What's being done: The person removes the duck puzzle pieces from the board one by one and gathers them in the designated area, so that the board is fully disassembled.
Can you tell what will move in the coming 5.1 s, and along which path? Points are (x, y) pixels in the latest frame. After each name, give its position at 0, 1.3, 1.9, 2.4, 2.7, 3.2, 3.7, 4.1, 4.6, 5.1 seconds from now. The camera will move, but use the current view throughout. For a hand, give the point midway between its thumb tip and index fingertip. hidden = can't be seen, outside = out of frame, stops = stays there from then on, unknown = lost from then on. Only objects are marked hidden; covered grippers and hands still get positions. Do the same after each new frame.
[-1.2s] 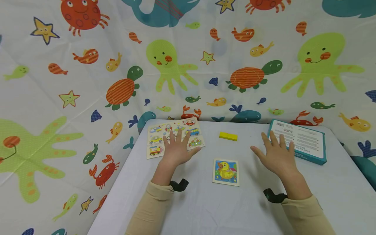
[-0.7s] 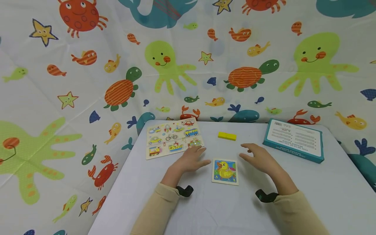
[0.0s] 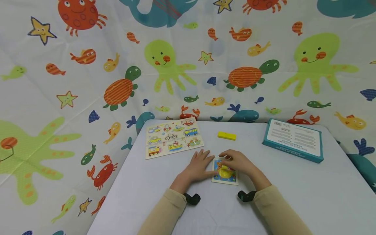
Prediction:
blue corner puzzle piece with orange beak: (217, 163) (217, 163) (217, 163) (218, 163) (221, 160) (238, 157) (246, 157) stops
right hand: (217, 161) (215, 161) (216, 161) (216, 160) (220, 157) (236, 154) (244, 154) (246, 154) (246, 154) (242, 152)

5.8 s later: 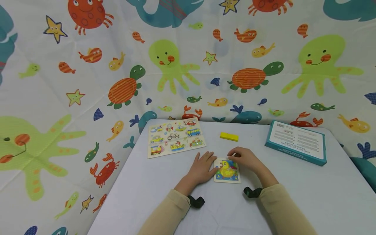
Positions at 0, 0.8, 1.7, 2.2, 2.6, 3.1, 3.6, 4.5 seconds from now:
yellow duck head puzzle piece: (226, 163) (225, 163) (225, 163) (225, 163) (225, 162) (224, 162) (227, 160) (256, 155)
right hand: (225, 158) (219, 164) (220, 162) (220, 162) (221, 160) (221, 160) (223, 157) (252, 152)

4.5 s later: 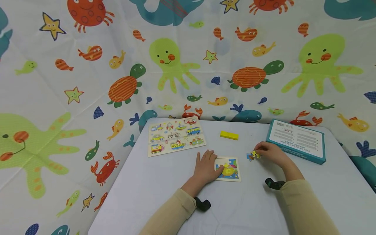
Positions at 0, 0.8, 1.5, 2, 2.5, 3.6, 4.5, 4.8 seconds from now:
right hand: (252, 151) (256, 154) (256, 153) (249, 152) (236, 155) (228, 163) (228, 161) (227, 159)

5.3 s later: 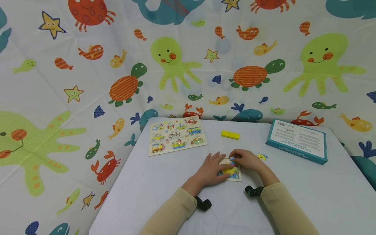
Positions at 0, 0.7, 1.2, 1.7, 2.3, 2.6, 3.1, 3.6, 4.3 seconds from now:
blue corner puzzle piece with pink patch: (233, 160) (233, 161) (239, 158) (263, 154) (273, 156) stops
right hand: (228, 159) (228, 160) (236, 154) (258, 150) (270, 154) (270, 155) (271, 156) (270, 155) (259, 151)

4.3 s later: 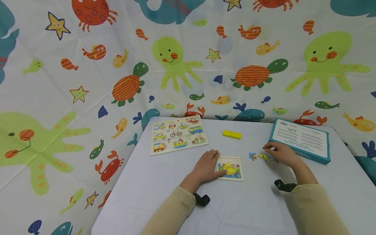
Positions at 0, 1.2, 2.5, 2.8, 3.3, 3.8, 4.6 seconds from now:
blue and yellow edge puzzle piece: (222, 168) (222, 168) (222, 167) (222, 166) (222, 166) (222, 166) (228, 162)
right hand: (261, 150) (221, 162) (220, 166) (220, 165) (220, 164) (220, 165) (226, 159)

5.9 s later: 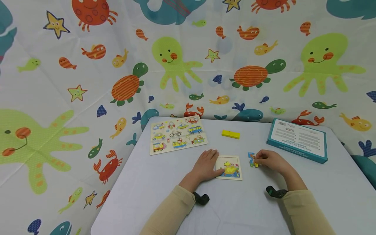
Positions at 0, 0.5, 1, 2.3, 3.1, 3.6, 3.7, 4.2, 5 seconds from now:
yellow duck body puzzle piece: (229, 168) (229, 168) (229, 168) (228, 167) (228, 165) (228, 166) (228, 166) (232, 162) (253, 159)
right hand: (252, 161) (252, 162) (249, 161) (224, 163) (224, 165) (225, 163) (225, 163) (229, 158) (251, 155)

